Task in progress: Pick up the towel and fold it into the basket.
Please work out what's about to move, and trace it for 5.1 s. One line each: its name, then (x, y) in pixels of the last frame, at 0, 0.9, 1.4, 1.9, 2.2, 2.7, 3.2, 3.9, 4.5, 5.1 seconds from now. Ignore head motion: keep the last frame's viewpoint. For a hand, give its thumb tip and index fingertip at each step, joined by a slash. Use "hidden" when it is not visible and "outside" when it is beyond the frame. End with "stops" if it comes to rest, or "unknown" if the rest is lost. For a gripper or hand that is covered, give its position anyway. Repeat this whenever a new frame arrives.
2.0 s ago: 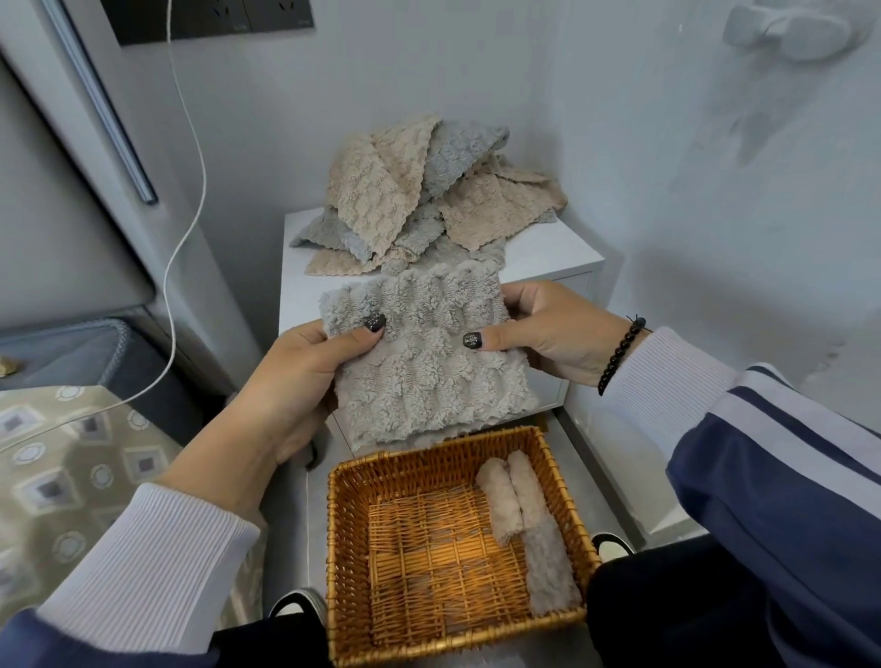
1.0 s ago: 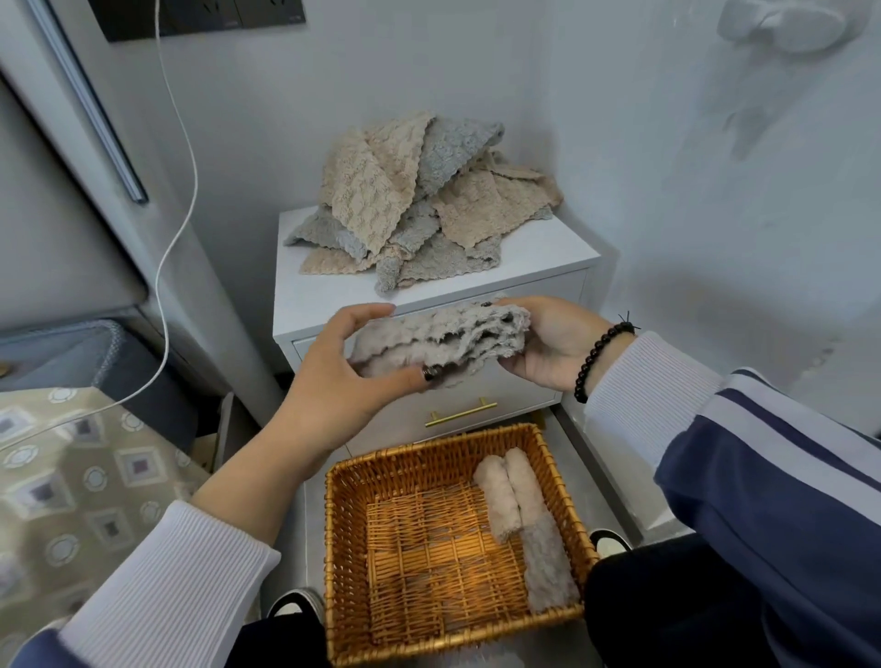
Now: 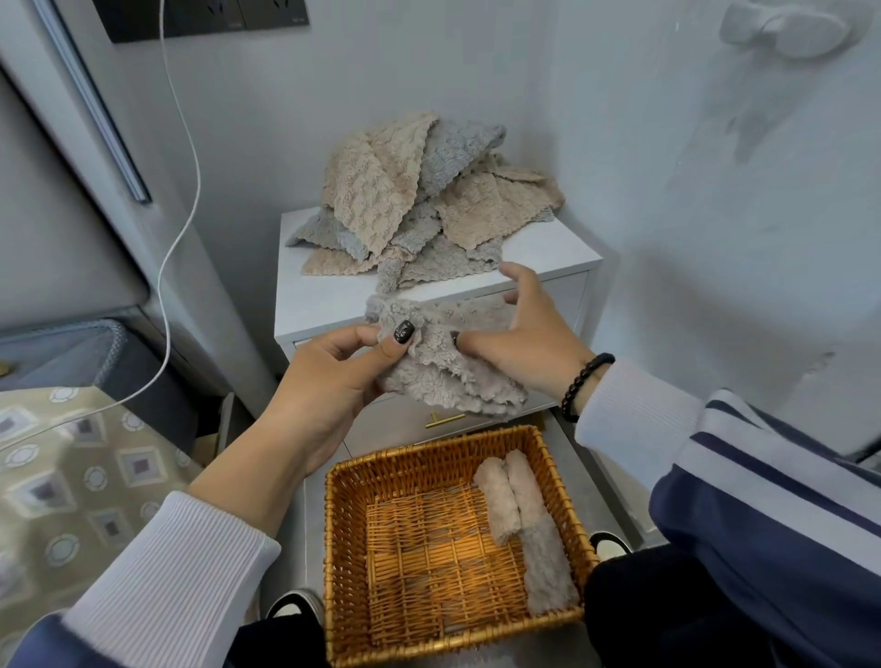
grey textured towel: (440, 353) (415, 367) (409, 350) (419, 336) (423, 348) (409, 363) (433, 355) (430, 357) (439, 334) (462, 362)
left hand: (406, 340)/(405, 351) (371, 322)/(396, 330) (365, 345)/(365, 305) (378, 343)/(381, 338) (371, 312)/(392, 312) (350, 297)/(367, 307) (393, 330)/(401, 311) (407, 354)/(399, 314) (380, 347)/(350, 288) (354, 371)/(386, 374)
right hand: (451, 335)/(488, 269) (424, 350)/(405, 321) (449, 315)/(462, 312) (456, 301)/(452, 305) (454, 294)/(448, 311) (448, 318)/(445, 327) (469, 296)/(471, 306) (462, 328)/(466, 331) (482, 324)/(475, 277) (532, 362)/(487, 327)

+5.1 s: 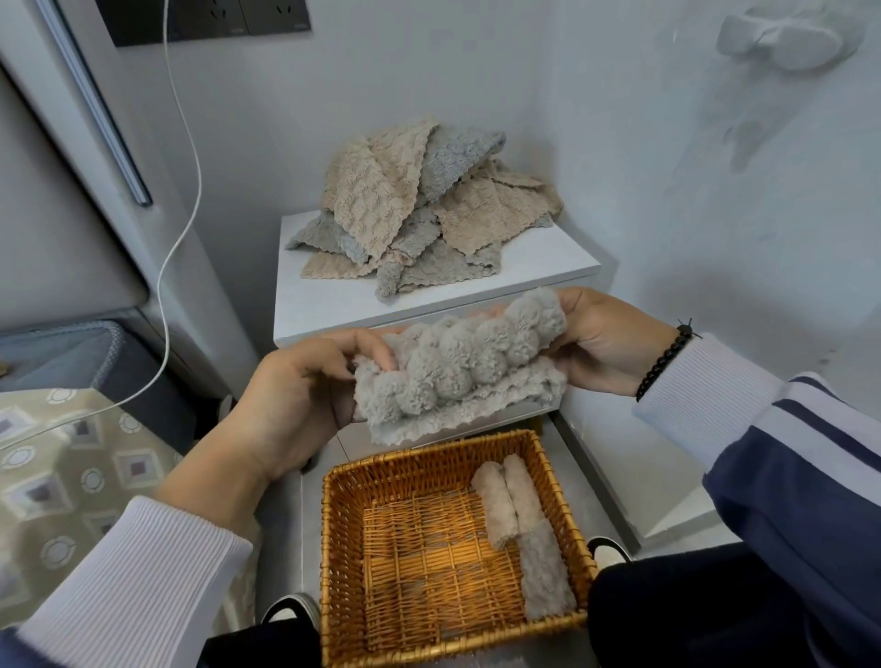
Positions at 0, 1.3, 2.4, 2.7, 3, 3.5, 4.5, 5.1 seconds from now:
grey textured towel: (461, 366) (492, 485) (494, 588) (509, 593) (520, 580) (511, 567) (519, 566) (515, 552)
left hand: (353, 375)/(385, 379) (466, 476)/(456, 467) (497, 549)/(504, 550) (516, 540)/(519, 540) (500, 488)/(488, 489) (511, 515)/(488, 486) (502, 482)/(494, 484) (505, 465)/(507, 473)
right hand: (531, 367)/(486, 332) (487, 503)/(496, 472) (491, 588)/(500, 577) (511, 596)/(528, 563) (496, 579)/(489, 529) (498, 598)/(492, 587) (511, 606)/(504, 576) (547, 523)/(547, 503)

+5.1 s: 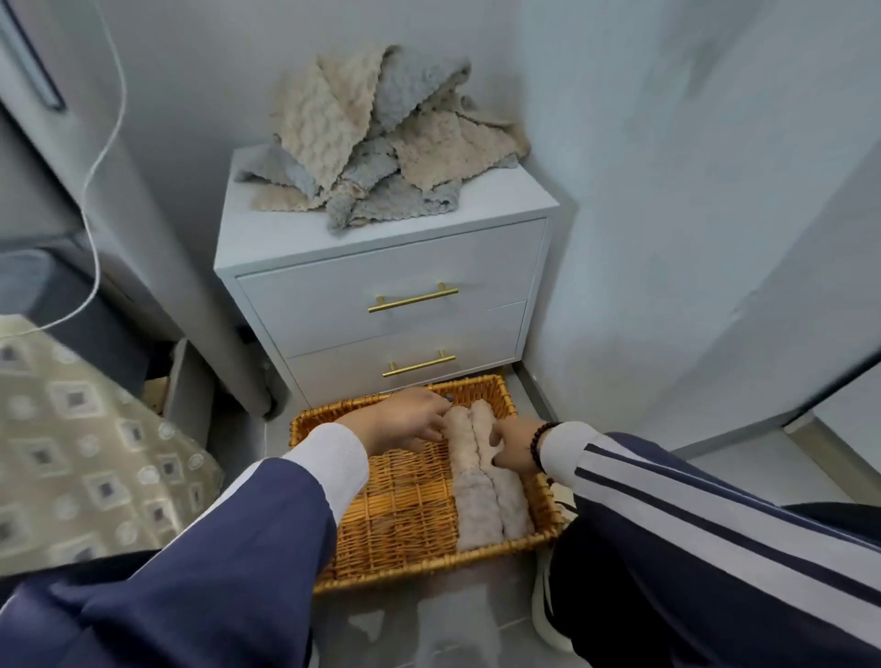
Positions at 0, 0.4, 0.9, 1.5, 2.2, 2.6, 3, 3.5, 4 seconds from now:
beige textured towel: (328, 113) (328, 113) (328, 113) (322, 109) (315, 138) (304, 174) (301, 253) (345, 308) (336, 330)
left hand: (452, 401)/(454, 409) (415, 354)/(420, 347) (321, 266)/(333, 255) (236, 191)/(257, 179) (241, 215)/(265, 210) (279, 237)/(293, 245) (285, 249)/(292, 238) (273, 256)/(312, 239) (292, 285)/(336, 276)
right hand: (492, 457)/(495, 441) (451, 385)/(453, 375) (396, 289)/(377, 284) (335, 141)/(328, 121) (357, 174)/(342, 160) (340, 217)/(323, 186) (300, 309)/(306, 272) (377, 246)/(354, 280) (347, 264)/(342, 277)

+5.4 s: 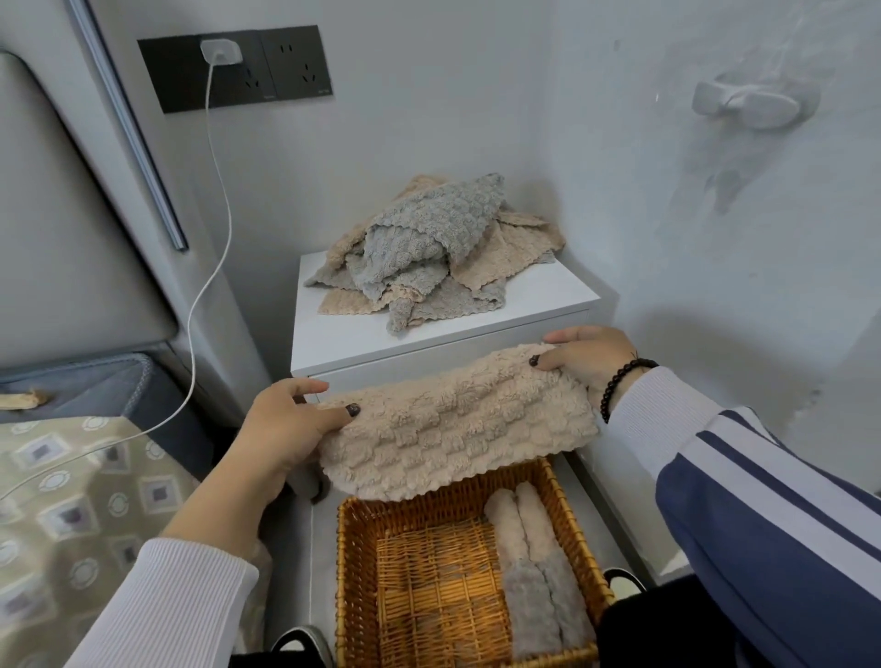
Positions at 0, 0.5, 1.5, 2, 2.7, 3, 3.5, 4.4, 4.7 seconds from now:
beige textured towel: (454, 424) (431, 377) (430, 363) (456, 383) (401, 434) (433, 447) (418, 425) (425, 444) (420, 458)
left hand: (354, 411)/(334, 387) (298, 390)/(321, 341) (291, 317)/(306, 299) (352, 351)/(331, 333) (387, 339)/(416, 352) (347, 323)/(371, 345) (377, 377)/(376, 390) (397, 363)/(417, 362) (393, 356)/(405, 381)
right hand: (531, 368)/(539, 347) (556, 344)/(533, 321) (560, 318)/(569, 318) (547, 326)/(560, 343) (406, 396)/(410, 334) (404, 389)/(412, 368) (447, 308)/(450, 295) (428, 356)/(422, 359) (422, 352)/(435, 359)

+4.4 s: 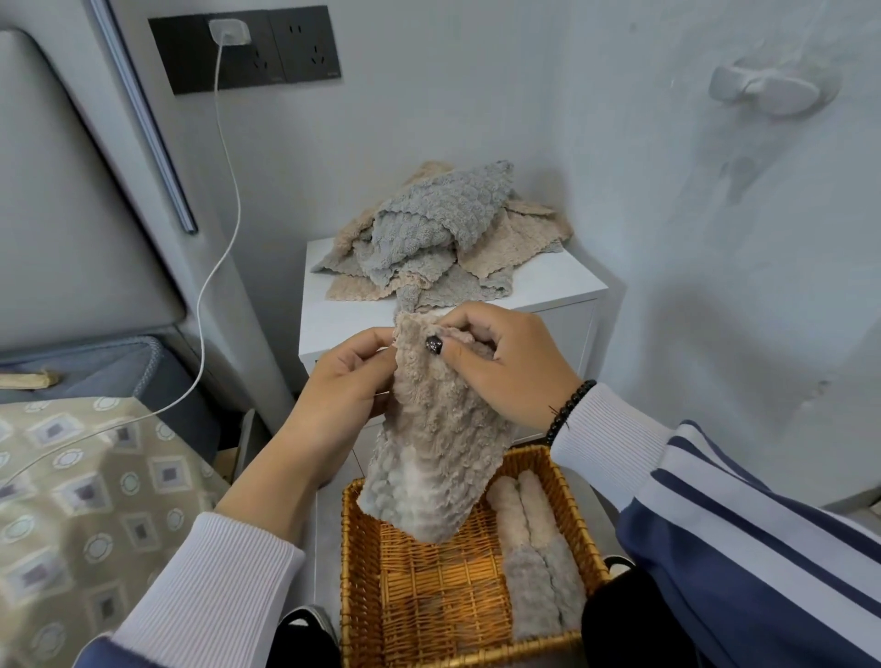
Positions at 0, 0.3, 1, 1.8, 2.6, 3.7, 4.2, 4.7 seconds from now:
beige textured towel: (434, 427) (429, 441) (426, 425) (460, 405) (433, 425) (471, 399) (464, 375) (455, 404)
left hand: (407, 347)/(427, 347) (403, 340)/(415, 364) (404, 367)/(412, 350) (395, 333)/(418, 345) (394, 347)/(408, 345) (422, 387)/(439, 358) (414, 354)/(437, 345) (400, 374)/(425, 360)
right hand: (438, 340)/(433, 343) (432, 337)/(445, 343) (453, 371)/(481, 364) (472, 328)/(479, 314) (462, 377)/(461, 382) (519, 356)/(492, 340) (539, 365)/(515, 358) (523, 347)/(497, 341)

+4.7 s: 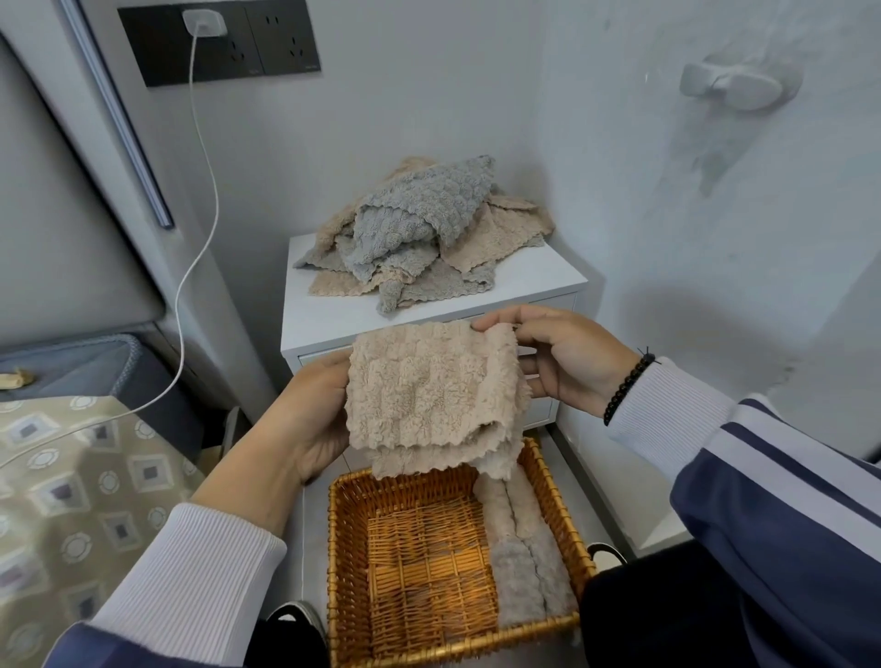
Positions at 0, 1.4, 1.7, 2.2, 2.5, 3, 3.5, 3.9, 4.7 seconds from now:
beige textured towel: (435, 395) (415, 356) (410, 360) (411, 372) (395, 367) (396, 376) (386, 374) (386, 382) (409, 364)
left hand: (380, 368)/(405, 352) (374, 326)/(387, 333) (366, 330)/(383, 326) (369, 327)/(390, 323) (359, 329)/(378, 323) (367, 346)/(394, 339) (358, 344)/(382, 345) (372, 358)/(390, 352) (388, 345)/(410, 350)
right hand: (502, 339)/(475, 333) (475, 354)/(453, 321) (455, 335)/(447, 318) (445, 346)/(442, 329) (419, 363)/(426, 312) (419, 361)/(399, 342) (394, 417)/(385, 387) (406, 384)/(398, 382) (383, 413)/(383, 406)

